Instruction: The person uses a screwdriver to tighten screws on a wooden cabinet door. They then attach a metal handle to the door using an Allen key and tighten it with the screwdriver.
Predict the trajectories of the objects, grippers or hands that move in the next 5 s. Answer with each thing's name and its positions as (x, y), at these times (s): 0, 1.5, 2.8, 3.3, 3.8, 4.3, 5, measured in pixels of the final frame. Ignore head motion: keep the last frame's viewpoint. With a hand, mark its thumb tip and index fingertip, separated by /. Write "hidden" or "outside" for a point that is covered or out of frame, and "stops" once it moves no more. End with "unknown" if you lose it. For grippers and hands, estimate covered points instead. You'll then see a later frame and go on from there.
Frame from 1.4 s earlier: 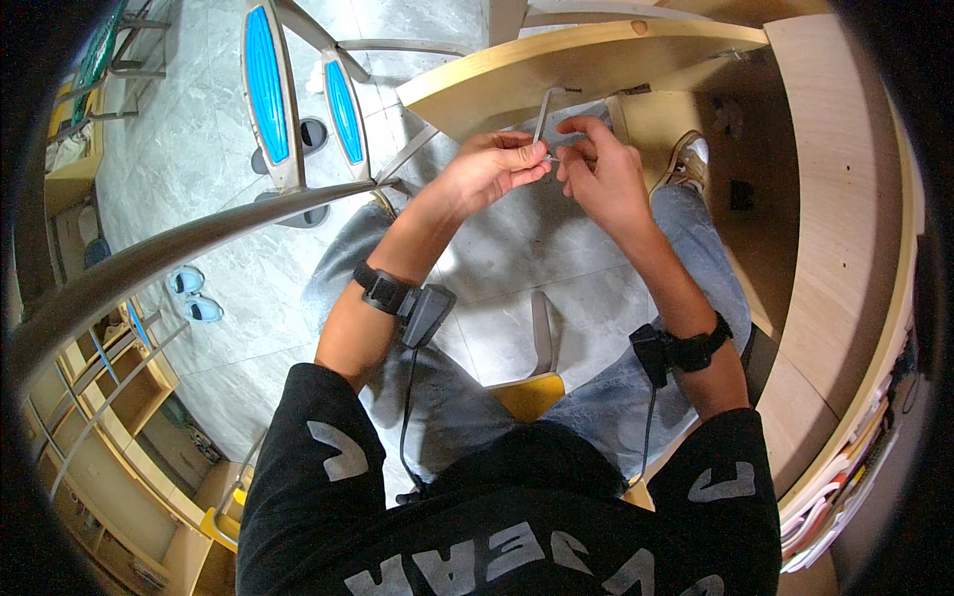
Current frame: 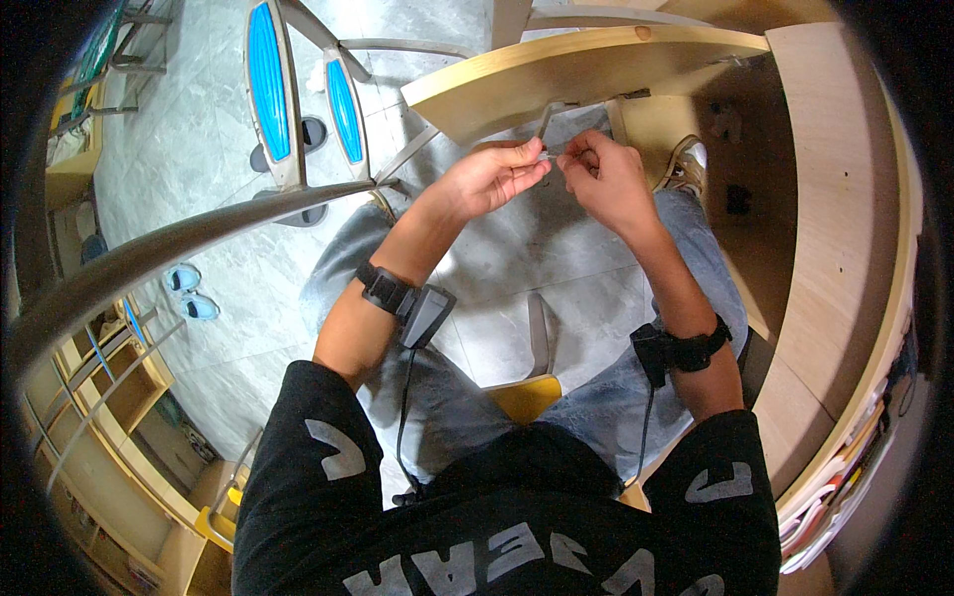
silver metal cabinet handle: (544, 122) (548, 122) (546, 164) (557, 204) (728, 255) (911, 267) (911, 267)
left hand: (532, 141)/(539, 149) (535, 142)/(543, 149) (526, 175)/(531, 167) (538, 203)/(542, 196) (562, 177)/(576, 171) (566, 168)/(577, 166) (561, 179)/(566, 177)
right hand: (563, 156)/(568, 159) (560, 149)/(565, 175) (586, 156)/(586, 146) (585, 241)/(591, 245) (725, 316)/(707, 316) (885, 291)/(880, 268) (766, 592)/(770, 583)

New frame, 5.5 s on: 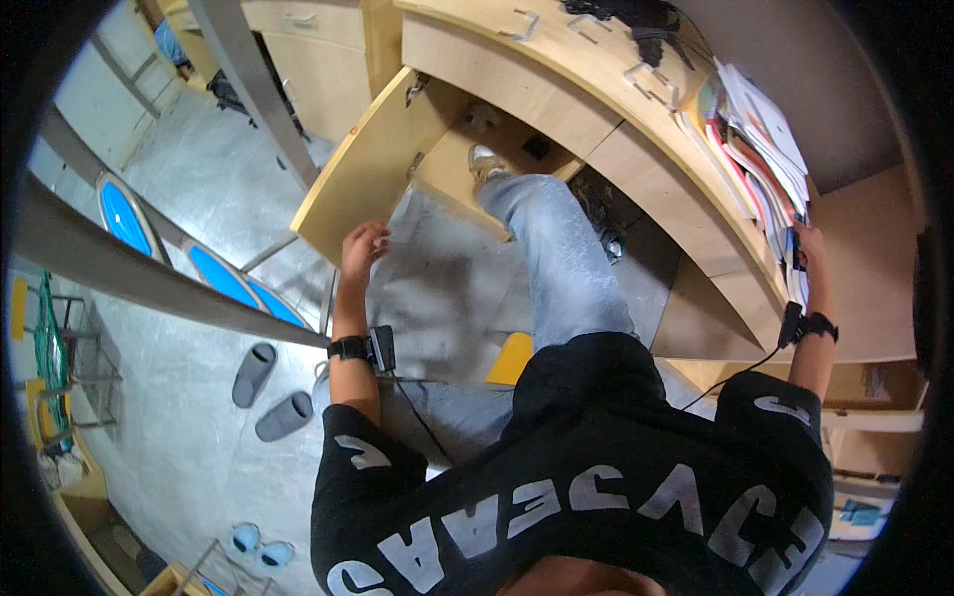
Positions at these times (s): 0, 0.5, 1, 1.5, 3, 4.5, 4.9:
green-handled screwdriver: (794, 246) (685, 175) (479, 168) (454, 138) hidden (455, 127) (451, 123)
left hand: (376, 229)/(384, 227) (337, 244)/(341, 237) (328, 215)/(330, 213) (382, 173)/(385, 168) outside (408, 102)/(413, 94) (404, 99)/(412, 94)
right hand: (796, 224)/(803, 218) (699, 196)/(699, 174) (490, 172)/(491, 179) (466, 143)/(467, 151) outside (478, 131)/(470, 137) (477, 123)/(469, 131)

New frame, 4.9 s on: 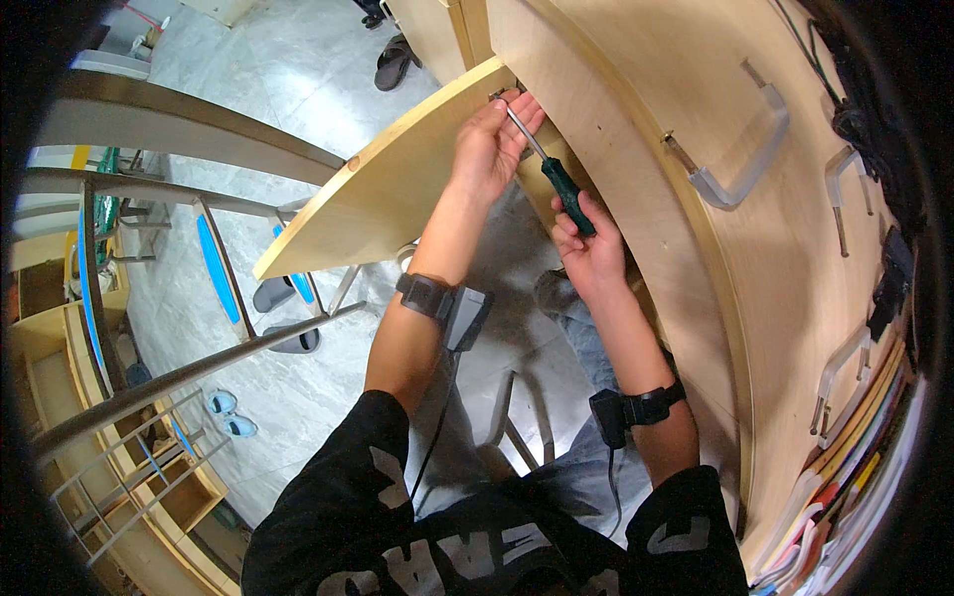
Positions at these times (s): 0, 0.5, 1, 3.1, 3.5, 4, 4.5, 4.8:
left hand: (497, 99)/(517, 92) (499, 99)/(516, 92) (517, 112)/(535, 113) (564, 178)/(574, 158) (580, 175)/(581, 174) (576, 175)/(579, 165) (568, 169)/(575, 157) (576, 168)/(580, 170)
right hand: (587, 193)/(572, 195) (591, 192)/(569, 196) (585, 186)/(562, 192) (606, 208)/(578, 222) (587, 214)/(599, 200) (617, 211)/(583, 227) (609, 207)/(588, 210) (597, 212)/(607, 199)

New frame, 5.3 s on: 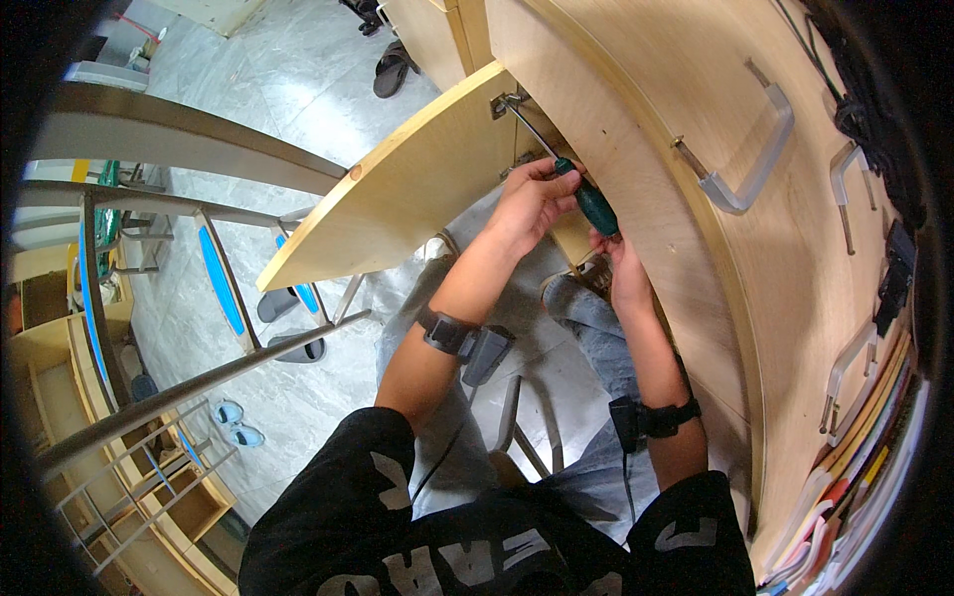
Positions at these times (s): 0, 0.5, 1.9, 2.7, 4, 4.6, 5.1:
green-handled screwdriver: (565, 167) (571, 165) (575, 164) (574, 167) (577, 203) (557, 180) (558, 179)
left hand: (571, 174)/(581, 164) (572, 171)/(578, 164) (588, 170)/(585, 177) (511, 117)/(521, 112) (480, 151)/(490, 144) (501, 127)/(519, 126) (509, 126)/(523, 121)
right hand: (620, 214)/(596, 217) (606, 213)/(597, 217) (607, 221)/(604, 225) (605, 219)/(601, 219) (609, 242)/(608, 231) (584, 222)/(582, 204) (585, 217)/(584, 218)

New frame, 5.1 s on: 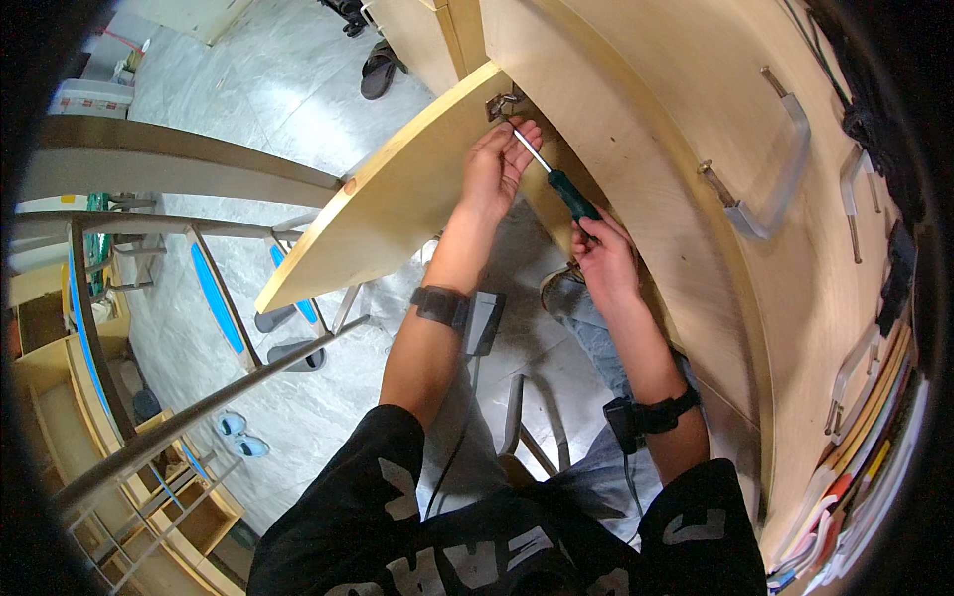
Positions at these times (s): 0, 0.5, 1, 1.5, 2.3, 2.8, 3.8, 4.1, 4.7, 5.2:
left hand: (505, 127)/(519, 122) (502, 124)/(513, 121) (501, 138)/(518, 130) (523, 157)/(540, 154) (560, 171)/(556, 182) (564, 172)/(565, 180) (558, 171)/(557, 177) (555, 167)/(561, 172) stops
right hand: (586, 219)/(585, 220) (594, 210)/(584, 213) (595, 202)/(578, 207) (593, 201)/(574, 199) (586, 201)/(572, 192) (578, 207)/(580, 189) (597, 208)/(579, 217) (602, 208)/(580, 222) (601, 212)/(584, 218) (587, 216)/(584, 217)

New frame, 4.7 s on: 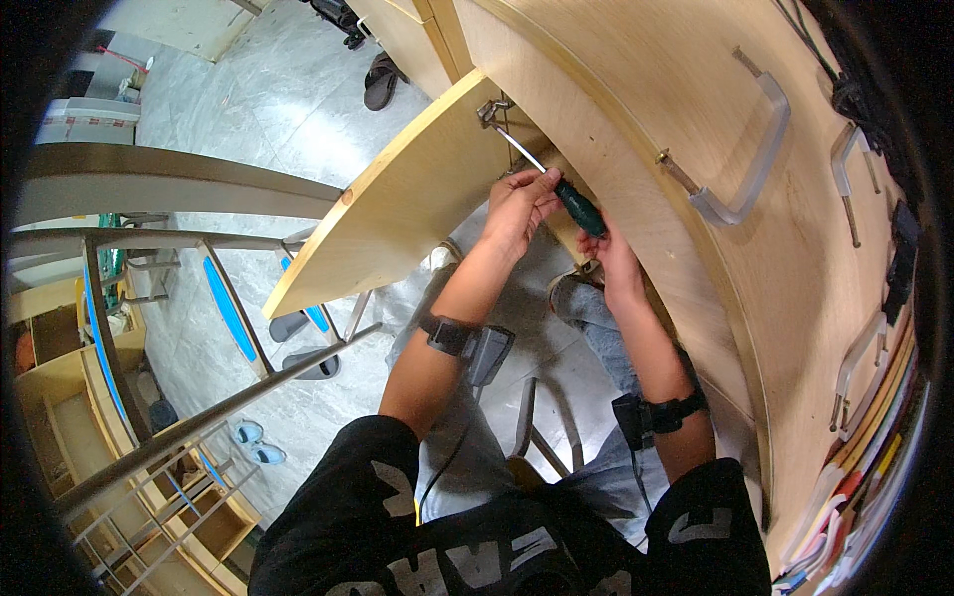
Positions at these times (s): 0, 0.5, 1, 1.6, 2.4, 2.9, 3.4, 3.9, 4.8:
left hand: (552, 170)/(556, 177) (551, 165)/(554, 174) (546, 170)/(551, 172) (563, 174)/(562, 182) (560, 172)/(563, 179) (558, 172)/(562, 180) (515, 148)/(525, 147) (487, 127)/(494, 123) (490, 125)/(498, 122)

